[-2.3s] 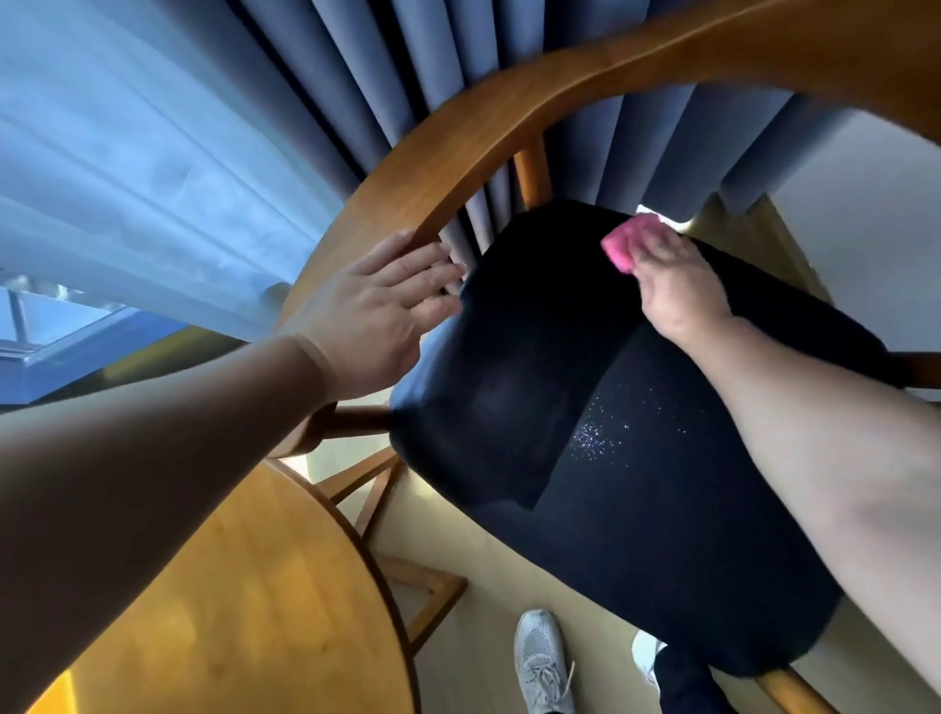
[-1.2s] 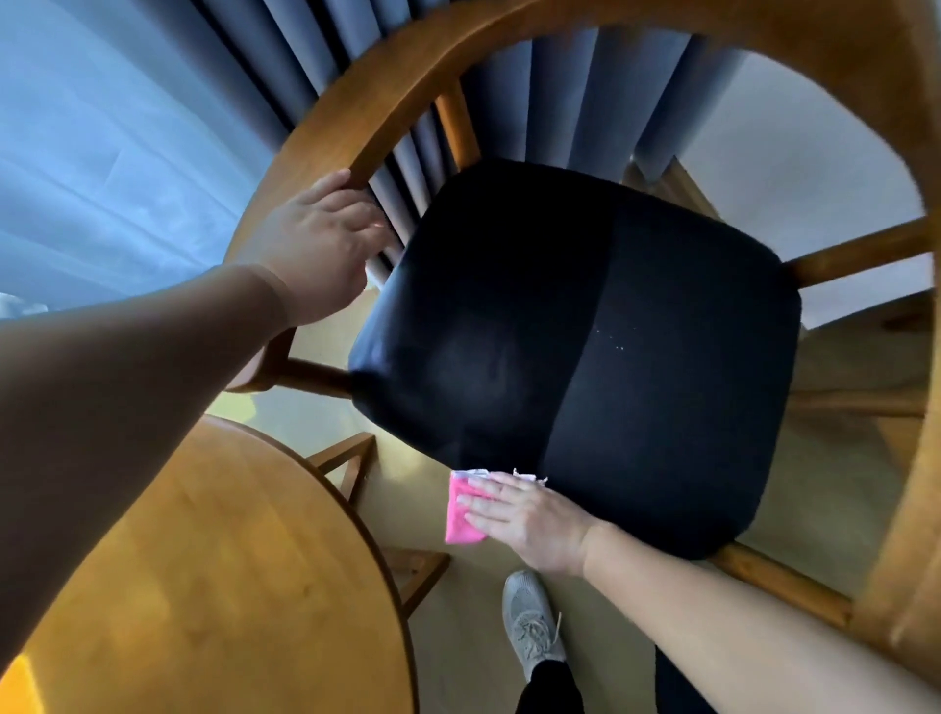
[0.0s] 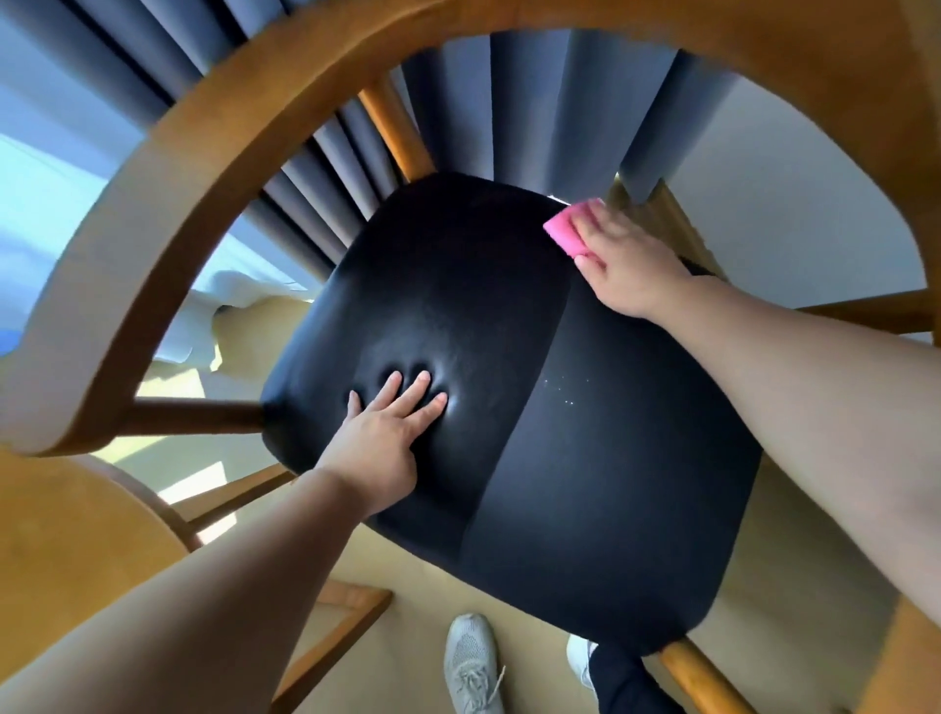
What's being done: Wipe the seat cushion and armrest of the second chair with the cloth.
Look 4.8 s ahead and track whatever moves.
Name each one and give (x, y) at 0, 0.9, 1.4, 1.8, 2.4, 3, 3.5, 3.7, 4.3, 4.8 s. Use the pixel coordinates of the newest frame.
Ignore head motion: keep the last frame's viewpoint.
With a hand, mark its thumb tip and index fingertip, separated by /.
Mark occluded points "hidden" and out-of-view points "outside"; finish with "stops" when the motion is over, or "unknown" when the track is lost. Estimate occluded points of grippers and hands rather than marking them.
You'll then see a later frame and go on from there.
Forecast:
pink cloth: (573, 227) (503, 454) (532, 493) (645, 278) (646, 306) (579, 479) (492, 566) (590, 475) (710, 308) (675, 442)
left hand: (401, 445)/(444, 383) (396, 452)/(444, 383) (405, 463)/(447, 402) (434, 480)/(476, 424) (440, 500)/(483, 438) (418, 527)/(464, 459) (396, 531)/(453, 469) (420, 530)/(479, 470) (463, 525)/(515, 469) (453, 535)/(478, 488)
right hand: (580, 253)/(578, 203) (511, 498)/(498, 457) (549, 521)/(539, 480) (661, 299)/(654, 271) (643, 348)/(647, 296) (571, 523)/(571, 476) (507, 612)/(489, 566) (601, 530)/(585, 493) (722, 356)/(722, 292) (657, 499)/(671, 435)

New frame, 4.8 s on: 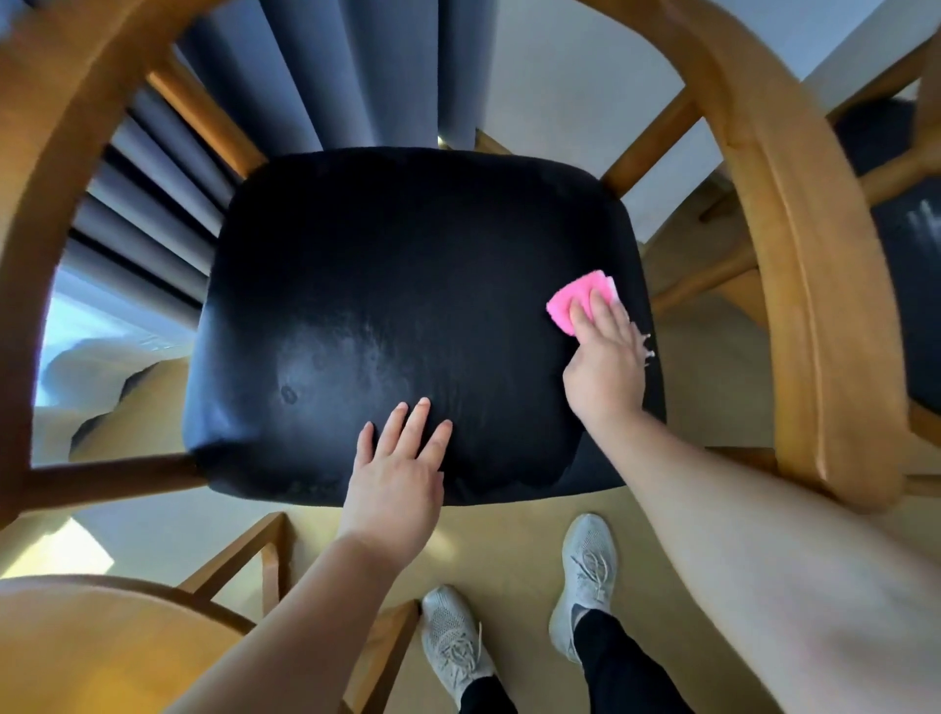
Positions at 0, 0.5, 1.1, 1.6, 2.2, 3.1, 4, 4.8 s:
pink cloth: (582, 302) (578, 445) (607, 213) (627, 273) (506, 436) (363, 487) hidden hidden
left hand: (440, 470)/(443, 420) (441, 463)/(449, 408) (442, 459)/(450, 406) (442, 459)/(450, 407) (340, 510)/(359, 455) (202, 599)/(219, 538) unknown
right hand: (591, 355)/(577, 298) (594, 506)/(573, 444) (623, 255)/(619, 197) (628, 329)/(628, 267) (516, 484)/(488, 434) (404, 477)/(369, 490) unknown

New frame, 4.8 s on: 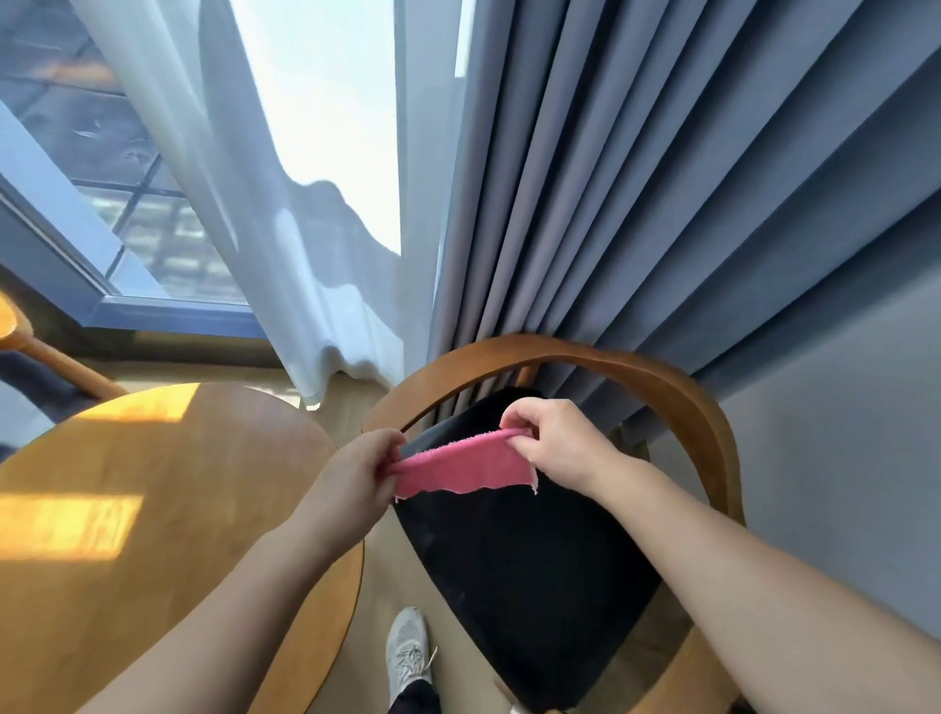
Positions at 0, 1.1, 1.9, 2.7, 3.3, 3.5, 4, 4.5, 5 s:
pink cloth: (463, 465) (388, 424) (379, 427) (456, 369) (514, 355) (511, 356) (548, 355) (610, 371) (655, 385)
left hand: (400, 474)/(411, 459) (345, 427)/(349, 413) (361, 447)/(364, 435) (415, 405)/(427, 372) (422, 411)/(431, 376) (471, 392)/(481, 365) (492, 391)/(504, 355) (491, 397)/(502, 357) (496, 398)/(504, 359)
right hand: (511, 433)/(499, 435) (428, 416)/(409, 405) (386, 446)/(358, 407) (459, 399)/(448, 345) (523, 374)/(505, 328) (517, 378)/(498, 327) (550, 368)/(546, 325) (601, 375)/(614, 354) (646, 387)/(669, 363)

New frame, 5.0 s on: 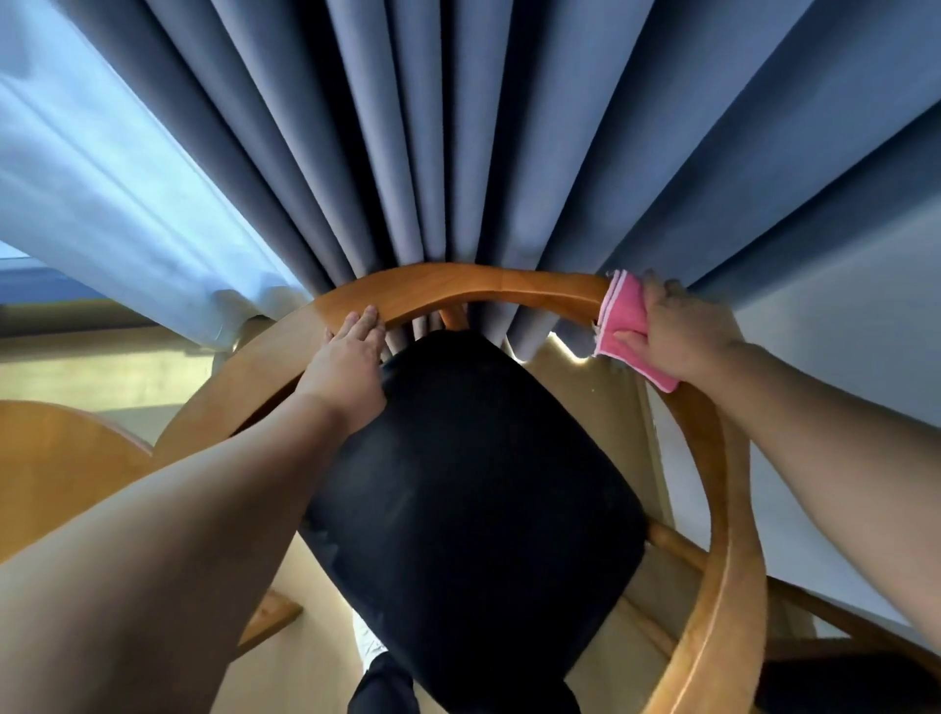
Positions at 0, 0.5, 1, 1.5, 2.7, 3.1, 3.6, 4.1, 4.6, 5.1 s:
pink cloth: (626, 324) (621, 326) (640, 335) (696, 412) (704, 506) (705, 557) (697, 584) (691, 639) (664, 709) outside
left hand: (366, 380)/(379, 312) (460, 354)/(479, 298) (551, 353)/(594, 277) (571, 355)/(604, 279) (565, 456)/(621, 402) (474, 535)/(512, 490) (411, 618)/(460, 573) (408, 647)/(448, 590) (392, 652)/(437, 604) (366, 662)/(416, 618)
right hand: (610, 329)/(649, 284) (597, 323)/(628, 274) (620, 332)/(653, 282) (678, 400)/(724, 367) (702, 492)/(743, 477) (706, 538)/(765, 519) (698, 561)/(776, 541) (694, 617)/(780, 606) (665, 689)/(762, 692) outside

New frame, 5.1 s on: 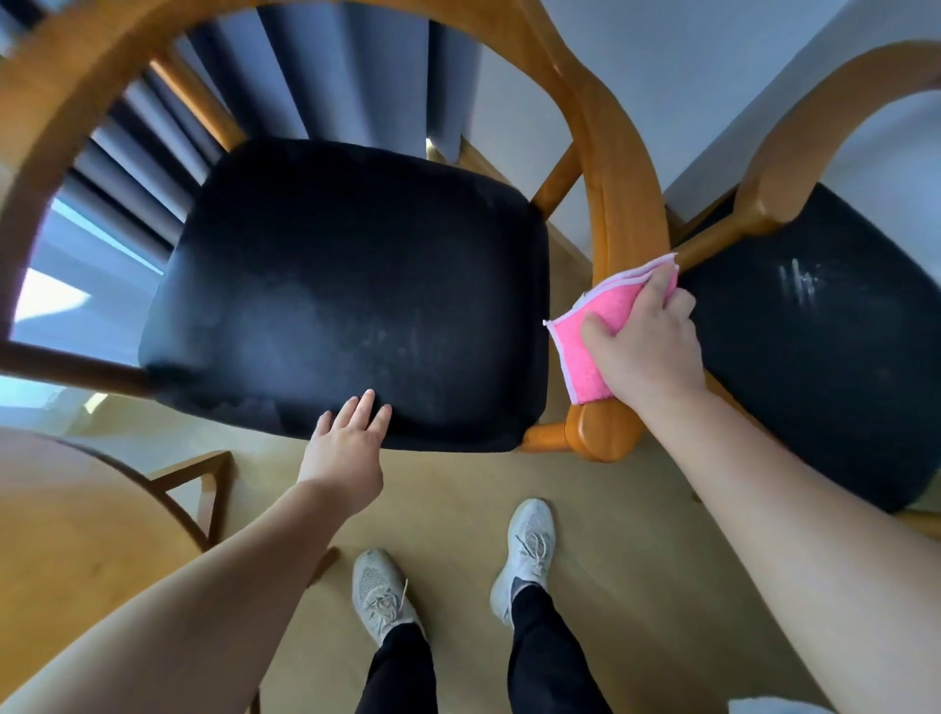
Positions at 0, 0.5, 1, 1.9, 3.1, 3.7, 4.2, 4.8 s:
pink cloth: (606, 324) (592, 385) (583, 455) (320, 42) outside (516, 67) (419, 3) outside
left hand: (365, 454)/(386, 393) (352, 452)/(381, 388) (365, 426)/(391, 362) (120, 166)/(74, 58) (179, 136)/(80, 25) (183, 152)/(80, 36) (178, 139)/(78, 27) (180, 141)/(76, 27)
right hand: (593, 308)/(672, 253) (578, 370)/(675, 322) (567, 453)/(651, 409) (348, 22)/(318, 27) (394, 6)/outside (532, 109)/(494, 68) (446, 46)/(395, 8) outside

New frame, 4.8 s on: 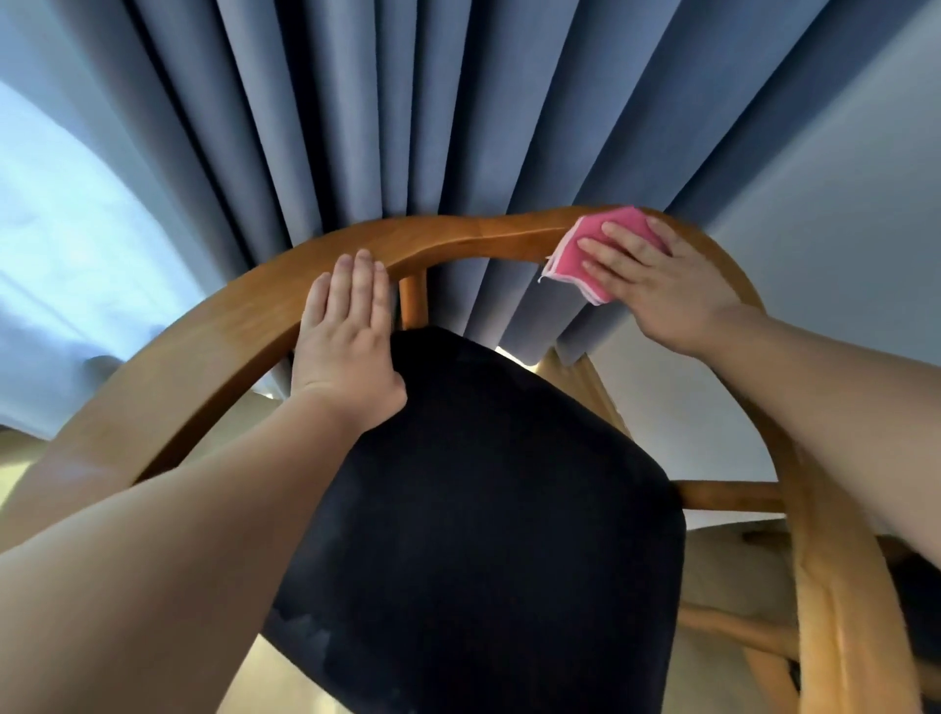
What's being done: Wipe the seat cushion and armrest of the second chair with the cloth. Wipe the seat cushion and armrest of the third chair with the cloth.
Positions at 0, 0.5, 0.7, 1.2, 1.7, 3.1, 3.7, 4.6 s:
pink cloth: (600, 252) (730, 377) (821, 468) hidden hidden hidden outside outside
left hand: (401, 357)/(377, 254) (414, 383)/(433, 313) (511, 430)/(540, 369) unknown
right hand: (636, 295)/(585, 253) (756, 390)/(725, 379) (860, 416)/(802, 400) unknown

